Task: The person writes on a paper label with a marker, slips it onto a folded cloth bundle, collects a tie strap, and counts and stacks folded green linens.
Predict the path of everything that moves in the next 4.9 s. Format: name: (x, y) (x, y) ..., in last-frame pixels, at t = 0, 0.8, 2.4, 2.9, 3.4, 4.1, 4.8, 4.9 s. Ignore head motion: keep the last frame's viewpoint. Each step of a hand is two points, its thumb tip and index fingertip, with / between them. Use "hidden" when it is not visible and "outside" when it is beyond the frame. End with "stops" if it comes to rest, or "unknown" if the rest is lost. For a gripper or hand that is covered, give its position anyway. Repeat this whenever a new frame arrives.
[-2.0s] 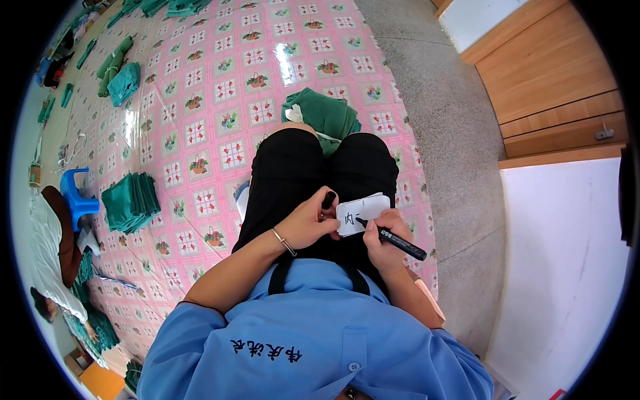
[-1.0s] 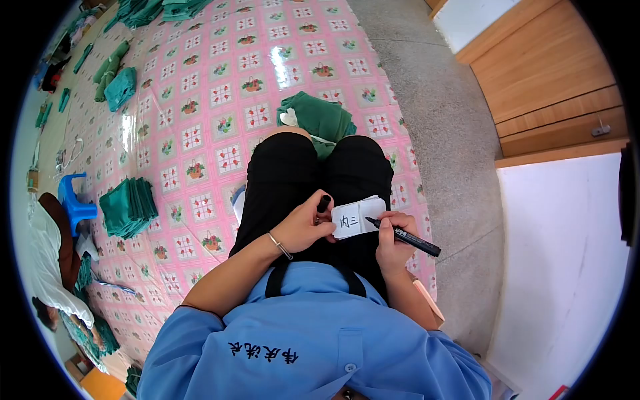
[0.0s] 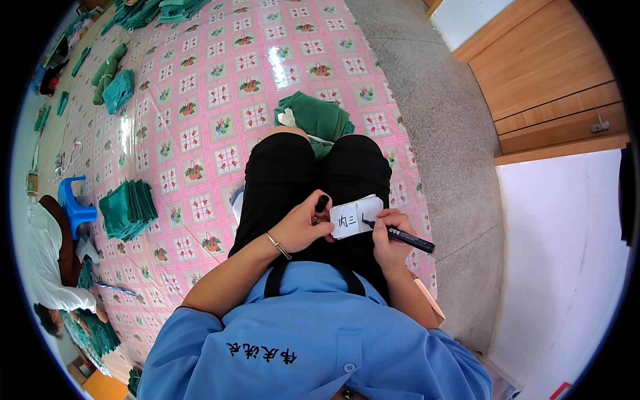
black marker: (401, 235) (405, 234) (413, 232) (412, 236) (409, 237) (410, 237) stops
right hand: (376, 221)/(382, 224) (383, 217)/(387, 221) (393, 217)/(396, 221) (392, 219)/(395, 222) (389, 219)/(391, 222) (391, 219)/(393, 222) (397, 220)/(397, 224) (397, 220)/(398, 223)

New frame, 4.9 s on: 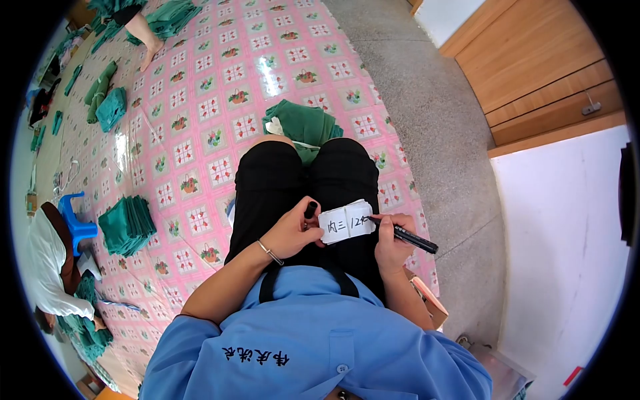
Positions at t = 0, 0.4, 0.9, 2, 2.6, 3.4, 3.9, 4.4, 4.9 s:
black marker: (404, 234) (403, 236) (423, 235) (362, 233) (362, 238) (449, 300) (432, 326) (432, 347) hidden
black marker cap: (310, 210) (308, 208) (305, 206) (327, 229) (326, 236) (433, 305) (419, 329) (424, 348) hidden
stack of white paper labels: (347, 222) (345, 221) (343, 219) (342, 224) (346, 227) (364, 237) (357, 237) (333, 194) (386, 238)
handwritten paper label: (347, 222) (345, 221) (343, 219) (342, 222) (346, 225) (364, 237) (357, 236) (334, 195) (387, 238)
right hand: (385, 219)/(386, 222) (379, 222)/(380, 226) (407, 220)/(411, 220) (340, 239)/(351, 214) (343, 233)/(346, 236) (448, 294)/(450, 301) (432, 320)/(430, 330) (436, 342)/(435, 351) (442, 273)/(450, 268)

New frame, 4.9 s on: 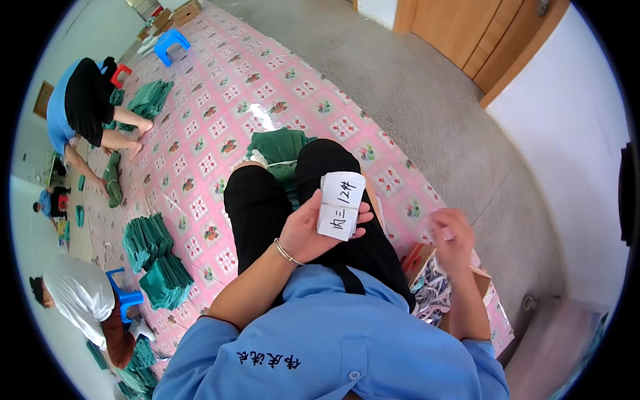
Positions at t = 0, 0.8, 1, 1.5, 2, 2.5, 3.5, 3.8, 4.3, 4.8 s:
stack of white paper labels: (340, 205) (309, 198) (298, 187) (334, 216) (385, 216) (479, 303) hidden hidden hidden hidden
handwritten paper label: (341, 205) (310, 197) (300, 242) (320, 220) (348, 207) (352, 197) (326, 212) (302, 167) (326, 130) (326, 122)
tied bundle of green linens: (278, 157) (278, 157) (278, 157) (278, 157) (278, 157) (278, 157) (278, 157) (278, 157) (283, 168) (279, 177)
left hand: (316, 187)/(355, 188) (286, 185)/(322, 180) (274, 179)/(311, 173) (322, 205)/(327, 182) (343, 216)/(343, 208) (338, 203)/(338, 195) (296, 217)/(300, 208) (265, 187)/(264, 174) (284, 162)/(278, 163) (284, 165)/(276, 176)
right hand: (430, 226)/(434, 217) (320, 234)/(319, 227) (323, 258)/(323, 251) (345, 208)/(343, 207) (398, 218)/(397, 214) (482, 303)/(495, 293) (344, 195)/(337, 204) (308, 153)/(308, 156) (327, 125)/(326, 129) (333, 115)/(332, 119)

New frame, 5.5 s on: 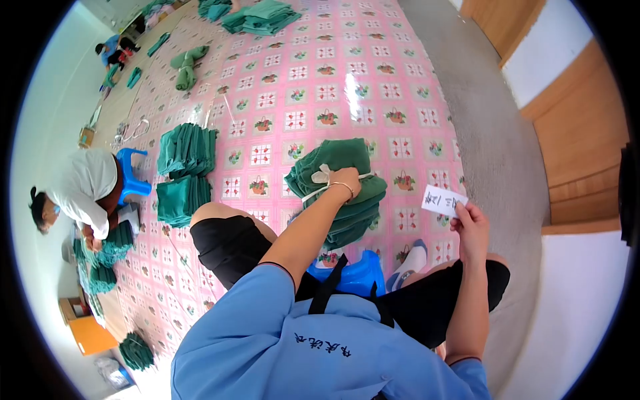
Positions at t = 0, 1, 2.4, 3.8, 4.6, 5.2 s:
handwritten paper label: (444, 201) (443, 209) (368, 212) (290, 195) hidden hidden
tied bundle of green linens: (338, 190) (381, 202) (375, 203) (279, 178) (165, 389) (158, 364)
left hand: (354, 182)/(355, 180) (351, 215)/(345, 209) (352, 210)/(355, 202) (246, 206)/(236, 192) (233, 367)/(235, 365) (264, 332)/(263, 330)
right hand: (461, 204)/(456, 205) (447, 209)/(443, 210) (373, 228)/(372, 231) (331, 130)/(321, 145) (195, 340)/(195, 333) (240, 351)/(229, 347)

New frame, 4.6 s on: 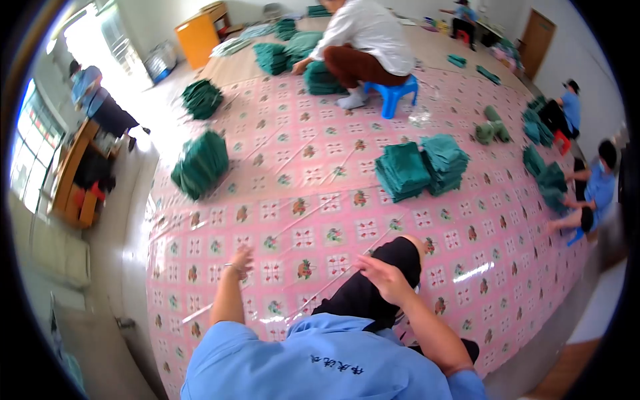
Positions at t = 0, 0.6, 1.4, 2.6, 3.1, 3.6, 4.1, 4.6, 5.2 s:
tied bundle of green linens: (201, 165) (220, 148) stops
left hand: (252, 250)/(248, 247) (316, 289)/(309, 282) (428, 236)/(428, 229) (480, 302)/(480, 300) (479, 295)/(478, 281) (482, 295)/(480, 281) (484, 289)/(481, 279) (481, 284)/(478, 279) (474, 272)/(476, 266)
right hand: (367, 270)/(358, 257) (365, 314)/(360, 301) outside outside outside outside unknown

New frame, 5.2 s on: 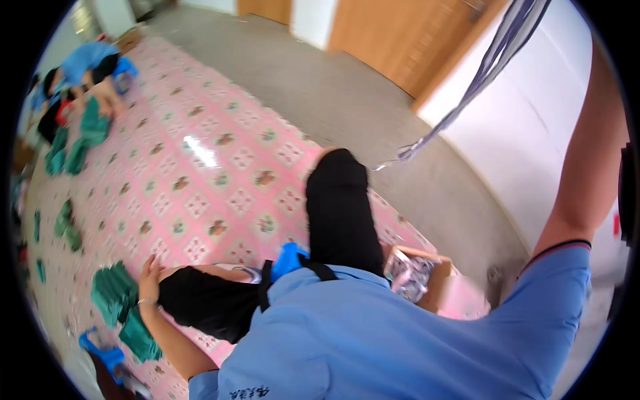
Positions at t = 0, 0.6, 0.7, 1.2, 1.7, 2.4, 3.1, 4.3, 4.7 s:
gray and white tie strap: (495, 65) (197, 200) (182, 186) (170, 255) (165, 300) (185, 301) (206, 290) stops
blue plastic stool: (288, 260) (288, 260) (288, 260) (288, 260) (288, 260) (288, 260) (269, 284) (300, 279) (289, 281)
left hand: (155, 263)/(153, 255) (167, 285)/(148, 247) (172, 306)/(146, 268) (144, 313)/(147, 308) outside outside (238, 360)/(232, 361) (238, 343)/(242, 342) (232, 348)/(236, 346)

